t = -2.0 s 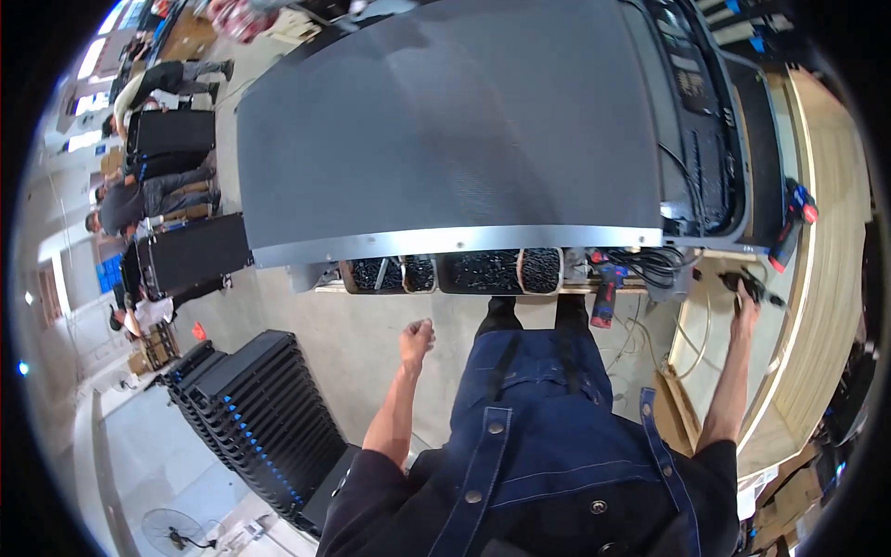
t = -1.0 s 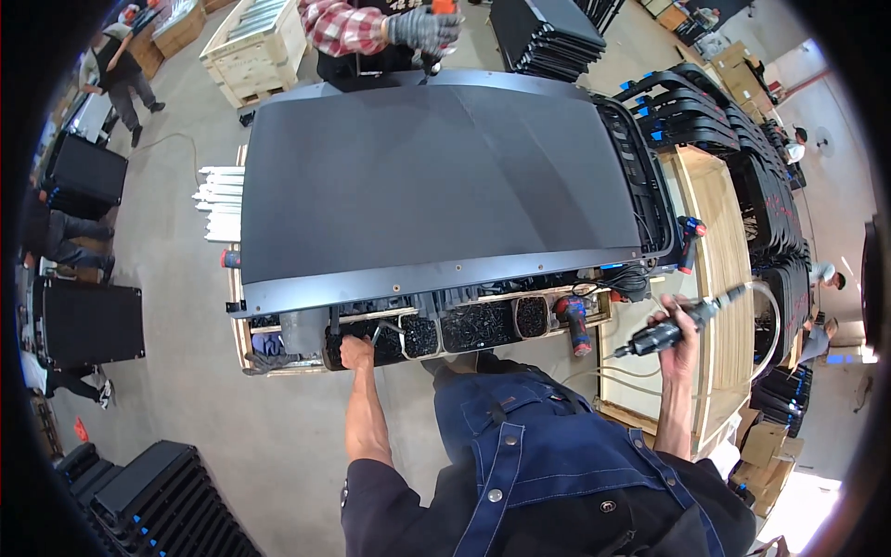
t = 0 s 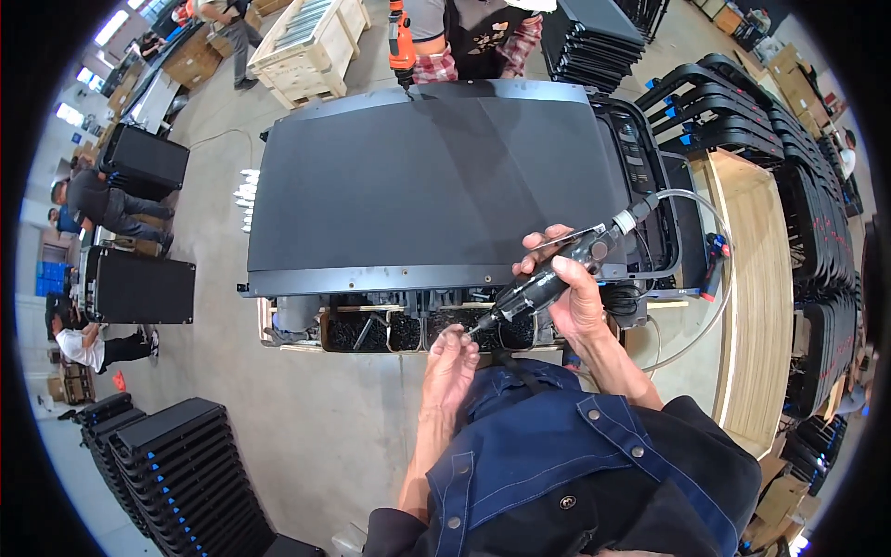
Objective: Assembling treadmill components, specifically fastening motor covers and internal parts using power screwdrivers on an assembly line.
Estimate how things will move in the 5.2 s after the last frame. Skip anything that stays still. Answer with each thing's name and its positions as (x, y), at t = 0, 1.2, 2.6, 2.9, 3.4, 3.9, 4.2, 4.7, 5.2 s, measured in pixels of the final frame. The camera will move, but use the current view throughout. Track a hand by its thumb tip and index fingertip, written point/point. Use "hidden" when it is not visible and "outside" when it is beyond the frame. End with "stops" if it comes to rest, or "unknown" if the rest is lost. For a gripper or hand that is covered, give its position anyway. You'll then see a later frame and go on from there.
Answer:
black pneumatic screwdriver: (554, 278) (408, 226) (395, 256) (395, 256) (395, 256) (395, 256) (395, 256) (395, 256) (395, 234)
L-shaped metal socket wrench: (366, 330) (366, 330) (366, 330) (378, 317) (369, 392) (384, 408) (416, 412) (420, 377) (428, 339)
left hand: (448, 337)/(456, 328) (371, 292)/(396, 294) (372, 329)/(365, 324) (375, 330)/(370, 319) (381, 370)/(387, 360) (386, 364)/(393, 357) (412, 371)/(410, 362) (442, 370)/(427, 362) (425, 293)/(432, 295)
right hand: (558, 263)/(551, 231) (376, 251)/(372, 220) (421, 344)/(426, 339) (420, 340)/(422, 336) (406, 338)/(411, 336) (397, 360)/(395, 355) (424, 365)/(423, 363) (444, 364)/(442, 365) (384, 275)/(377, 211)

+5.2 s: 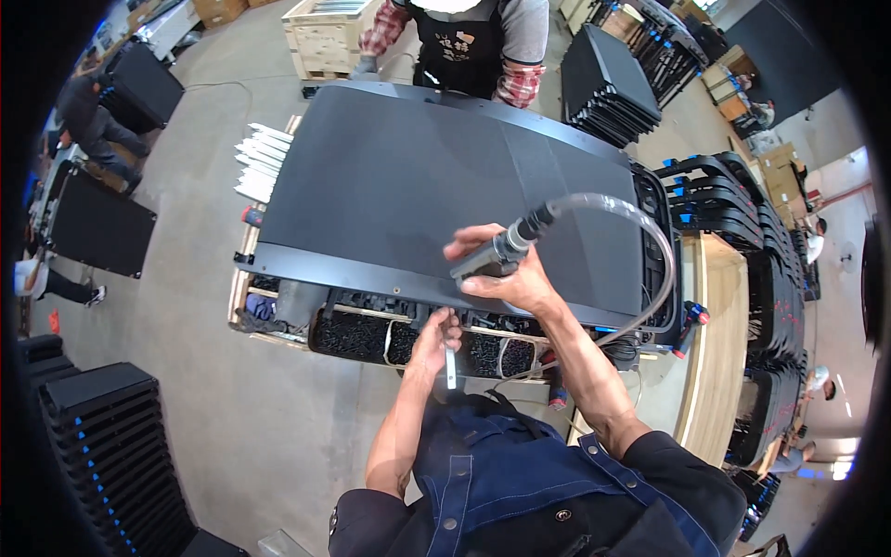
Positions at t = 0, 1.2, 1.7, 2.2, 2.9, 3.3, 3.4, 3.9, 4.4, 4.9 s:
black pneumatic screwdriver: (498, 253) (500, 275) (494, 275) (576, 274) (677, 387) (638, 360) (636, 370) (640, 361) stops
orange pneumatic screwdriver: hidden hidden hidden hidden (612, 362) (612, 362) (612, 362) (612, 362) (592, 368) (649, 397)
L-shaped metal socket wrench: (451, 362) hidden (411, 337) (367, 337) stops
left hand: (442, 312)/(447, 316) (461, 303)/(456, 299) (406, 326)/(406, 323) (420, 317)/(429, 307) (397, 280)/(403, 279) (380, 275)/(379, 278) (380, 276)/(388, 283) (286, 289)/(312, 290) (412, 428)/(408, 430) (458, 362)/(447, 347)
right hand: (462, 292)/(464, 222) (458, 293)/(470, 265) (461, 270)/(479, 243) (551, 263)/(567, 244) (667, 381)/(673, 382) (630, 361)/(640, 358) (629, 368)/(636, 367) (632, 387)/(625, 389) (596, 371)/(592, 363) (639, 408)/(643, 400)

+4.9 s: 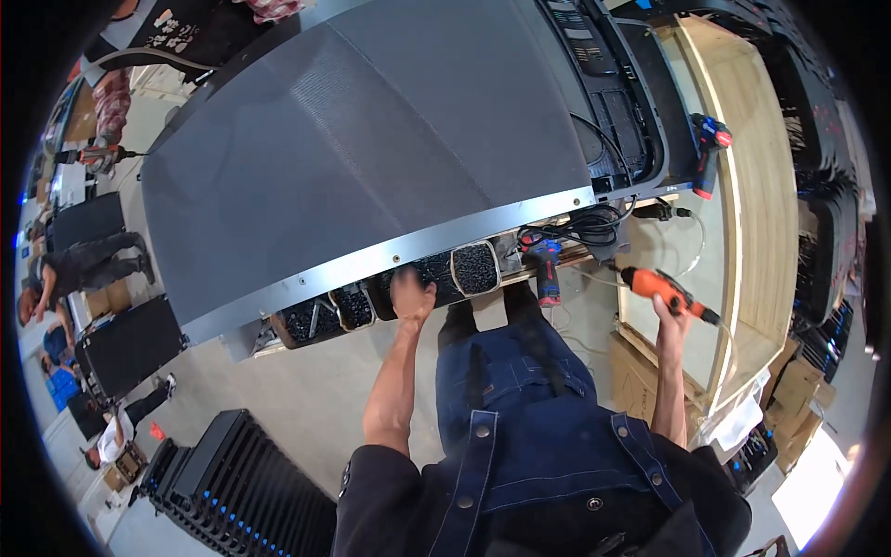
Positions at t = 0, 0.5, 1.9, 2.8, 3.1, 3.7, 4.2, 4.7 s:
orange pneumatic screwdriver: (663, 291) (662, 354) (647, 377) (765, 285) (760, 257) (681, 130) (695, 150) (680, 167)
left hand: (429, 285)/(412, 273) (419, 287)/(417, 280) (466, 314)/(475, 308) (565, 231)/(573, 241) (576, 215)/(586, 231) (567, 220)/(587, 230) (564, 273)/(586, 276) (531, 283)/(547, 287)
right hand: (660, 296)/(665, 280) (691, 335)/(674, 328) (623, 326)/(633, 274) (690, 260)/(716, 215) (692, 225)/(713, 190) (602, 168)/(599, 115) (607, 180)/(609, 130) (601, 186)/(597, 143)

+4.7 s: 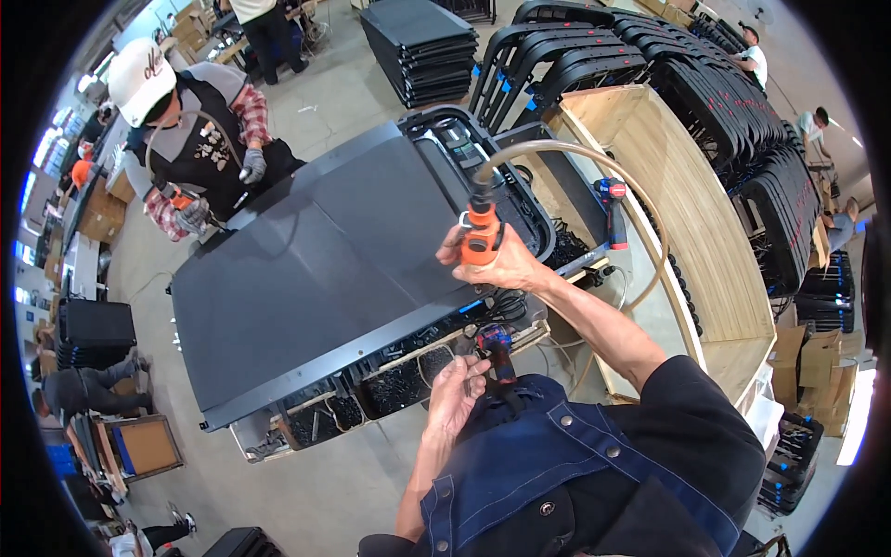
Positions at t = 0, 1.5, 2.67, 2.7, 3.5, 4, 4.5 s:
orange pneumatic screwdriver: (480, 240) (477, 319) (340, 323) (341, 322) (333, 321) (347, 349) (281, 380)
left hand: (458, 359)/(475, 360) (386, 368)/(397, 365) (382, 396)/(388, 387) (379, 397)/(385, 387) (340, 404)/(345, 394) (325, 412)/(327, 404) (288, 408)/(297, 403)
right hand: (458, 272)/(451, 246) (448, 321)/(460, 284) (320, 356)/(315, 327) (319, 356)/(314, 326) (313, 358)/(305, 333) (318, 367)/(320, 333) (265, 386)/(273, 353)

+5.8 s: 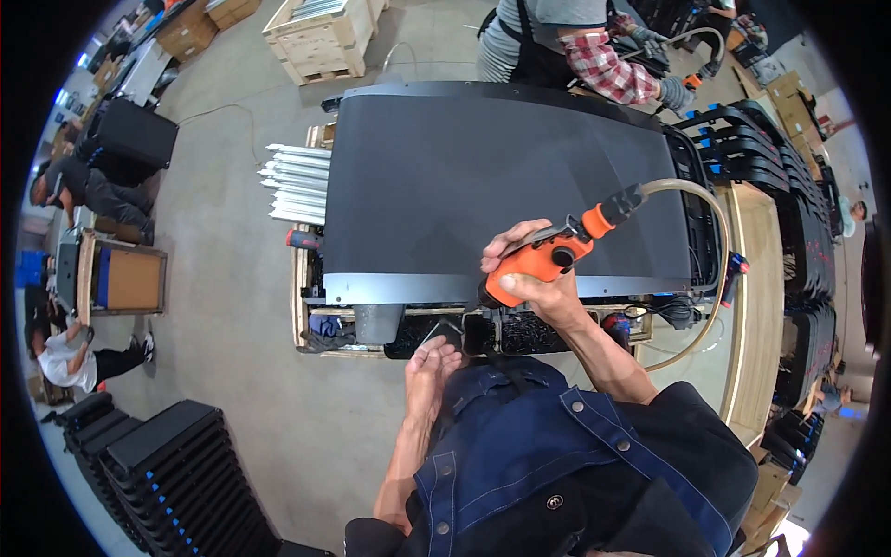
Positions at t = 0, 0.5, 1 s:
orange pneumatic screwdriver: (546, 259) (528, 267) (414, 260)
left hand: (438, 348)/(442, 340) (432, 354)/(434, 343) (363, 306)/(375, 298)
right hand: (505, 279)/(510, 237) (508, 276)/(505, 239) (379, 272)/(394, 228)

